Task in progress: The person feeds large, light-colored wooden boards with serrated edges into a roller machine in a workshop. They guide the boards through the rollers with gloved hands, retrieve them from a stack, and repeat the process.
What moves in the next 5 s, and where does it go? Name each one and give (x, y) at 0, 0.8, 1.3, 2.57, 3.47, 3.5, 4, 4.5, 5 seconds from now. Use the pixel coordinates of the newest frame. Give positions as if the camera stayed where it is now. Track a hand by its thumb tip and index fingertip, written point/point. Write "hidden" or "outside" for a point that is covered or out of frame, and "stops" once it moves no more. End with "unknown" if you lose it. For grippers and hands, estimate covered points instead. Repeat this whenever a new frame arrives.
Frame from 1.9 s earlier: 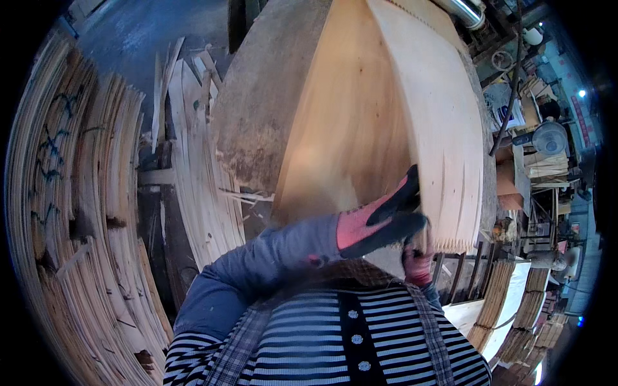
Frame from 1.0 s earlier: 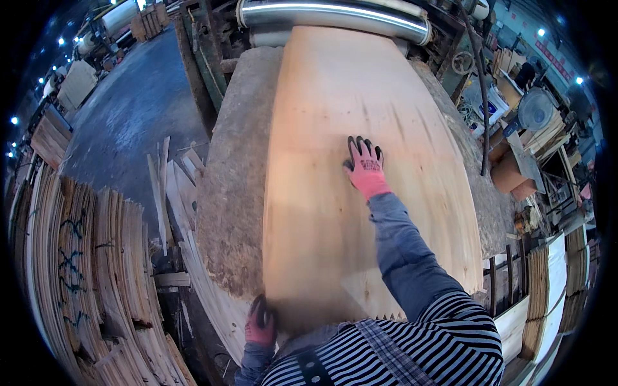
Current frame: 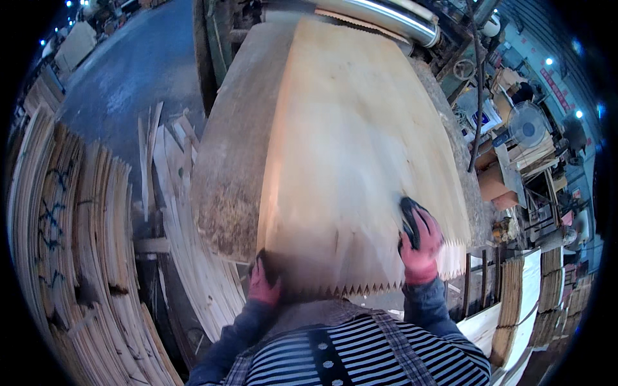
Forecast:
serrated wooden veneer sheet: (362, 145) (363, 56) (363, 56) hidden hidden hidden hidden hidden hidden
serrated wooden veneer sheet: (348, 270) (366, 184) (371, 185) (350, 76) hidden hidden hidden hidden hidden
serrated wooden veneer sheet: hidden hidden (288, 195) (365, 205) (386, 72) (386, 71) (356, 75) (356, 75) hidden
serrated wooden veneer sheet: hidden hidden hidden (346, 202) (346, 202) (346, 202) (380, 190) (369, 139) (375, 75)
left hand: (282, 278)/(257, 257) (281, 278)/(270, 250) (289, 267)/(268, 238) (344, 293)/(330, 243) (268, 273)/(259, 253) (267, 272)/(259, 253) (334, 266)/(328, 231) (283, 271)/(264, 248) (275, 267)/(265, 252)
right hand: (403, 233)/(413, 210) (350, 275)/(354, 242) (415, 291)/(430, 272) (373, 300)/(383, 279) (350, 135)/(355, 118) (349, 132)/(354, 115) (362, 305)/(375, 277) (395, 247)/(406, 222) (356, 141)/(363, 121)

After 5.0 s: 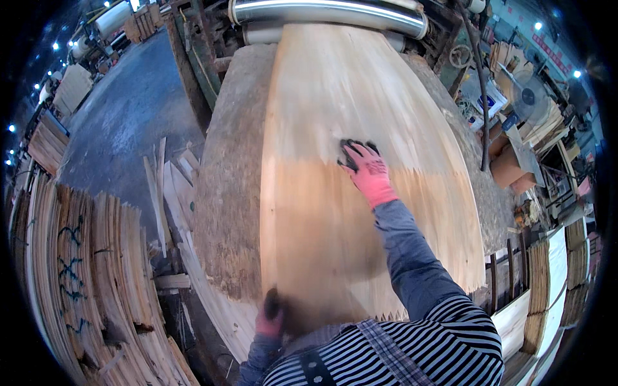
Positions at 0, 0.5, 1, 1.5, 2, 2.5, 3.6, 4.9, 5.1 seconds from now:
serrated wooden veneer sheet: (348, 101) (317, 106) (317, 106) hidden hidden hidden hidden hidden hidden
serrated wooden veneer sheet: (348, 236) (365, 225) (347, 201) (353, 103) (341, 87) (341, 87) hidden hidden hidden
serrated wooden veneer sheet: hidden hidden (336, 321) (336, 321) (358, 237) (347, 264) (346, 78) hidden hidden
serrated wooden veneer sheet: hidden hidden hidden hidden hidden hidden (344, 366) (355, 112) (325, 132)
left hand: (283, 306)/(272, 291) (330, 310)/(330, 290) (275, 307)/(256, 292) (264, 311)/(255, 303) (292, 337)/(276, 298) (325, 370)/(315, 323) (305, 296)/(295, 274) (292, 303)/(295, 295) (295, 301)/(292, 290)
right hand: (347, 169)/(351, 146) (374, 333)/(378, 309) (394, 303)/(404, 280) (354, 174)/(357, 153) (359, 326)/(360, 303) (407, 334)/(418, 311) (368, 324)/(372, 291) (352, 152)/(364, 132) (357, 238)/(364, 209)

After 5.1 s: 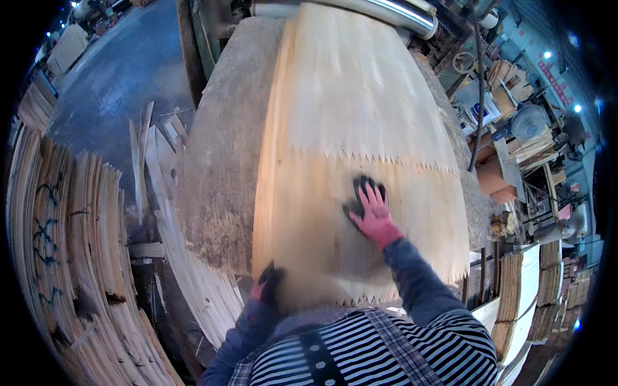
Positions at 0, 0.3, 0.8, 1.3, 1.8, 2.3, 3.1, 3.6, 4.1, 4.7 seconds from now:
serrated wooden veneer sheet: (357, 227) (373, 205) (382, 229) (344, 132) (349, 76) (348, 76) hidden hidden hidden hidden
serrated wooden veneer sheet: hidden hidden (295, 221) (295, 221) (295, 221) (378, 205) (370, 128) (383, 67) (383, 67) hidden
serrated wooden veneer sheet: hidden hidden hidden hidden hidden (286, 217) (286, 217) (286, 217) (383, 249) (370, 145)
left hand: (280, 274)/(278, 263) (303, 221)/(307, 213) (301, 297)/(280, 271) (294, 283)/(290, 271) (284, 278)/(283, 269) (352, 294)/(332, 250) (281, 272)/(268, 256) (280, 263)/(277, 253) (373, 299)/(377, 274) (273, 262)/(258, 245)
right hand: (351, 216)/(362, 188) (359, 304)/(374, 271) (429, 325)/(446, 304) (377, 224)/(382, 203) (360, 134)/(367, 117) (362, 318)/(377, 288) (369, 218)/(374, 196) (346, 158)/(356, 131) (398, 320)/(404, 299) (375, 230)/(379, 208)

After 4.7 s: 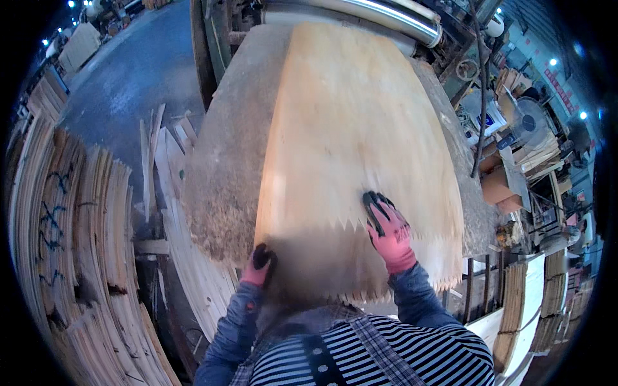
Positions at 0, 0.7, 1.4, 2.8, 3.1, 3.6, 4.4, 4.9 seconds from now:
serrated wooden veneer sheet: (357, 140) (372, 57) (372, 57) hidden hidden hidden hidden hidden
thin stack of serrated veneer sheets: (343, 265) (343, 265) (364, 171) (380, 175) (373, 183) hidden hidden hidden
left hand: (272, 260)/(259, 244) (274, 252)/(274, 242) (275, 266)/(283, 255) (264, 246)/(260, 238) (258, 240)/(253, 228) (434, 329)/(432, 319) outside outside
right hand: (370, 227)/(373, 206) (327, 232)/(331, 199) (358, 316)/(361, 295) (319, 295)/(325, 273) (351, 351)/(368, 335) outside outside unknown

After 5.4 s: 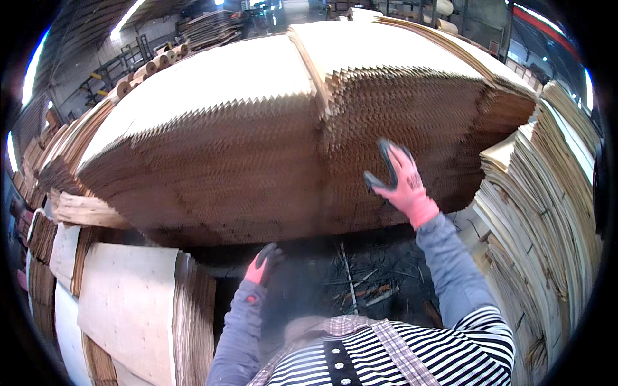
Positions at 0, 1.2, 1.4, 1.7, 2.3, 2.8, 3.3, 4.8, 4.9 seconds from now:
bundle of knotty serrated veneer sheets: (386, 48) (402, 44) (390, 42) (355, 36) (312, 78) (323, 86) (306, 183) (276, 119) (275, 121)
left hand: (269, 253)/(272, 245) (335, 46)/(344, 54) (338, 51)/(350, 60) (286, 54)/(300, 60) (197, 132)/(205, 135) (188, 111)/(198, 115) (173, 275)/(176, 272) (212, 218)/(202, 213) (211, 220)/(201, 215)
right hand: (379, 187)/(391, 146) (385, 69)/(380, 49) (385, 79)/(380, 58) (331, 71)/(331, 52) (427, 95)/(442, 99) (431, 114)/(442, 132) (450, 266)/(457, 261) unknown

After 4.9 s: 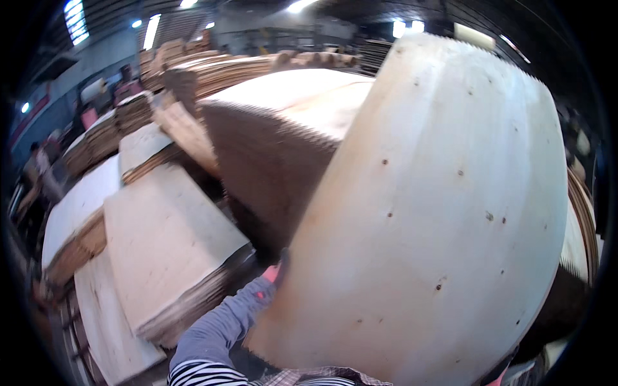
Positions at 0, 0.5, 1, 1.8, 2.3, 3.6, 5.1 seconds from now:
bundle of knotty serrated veneer sheets: (430, 212) (195, 245) hidden hidden hidden hidden hidden
left hand: (305, 258)/(297, 243) (151, 352)/(143, 333) unknown

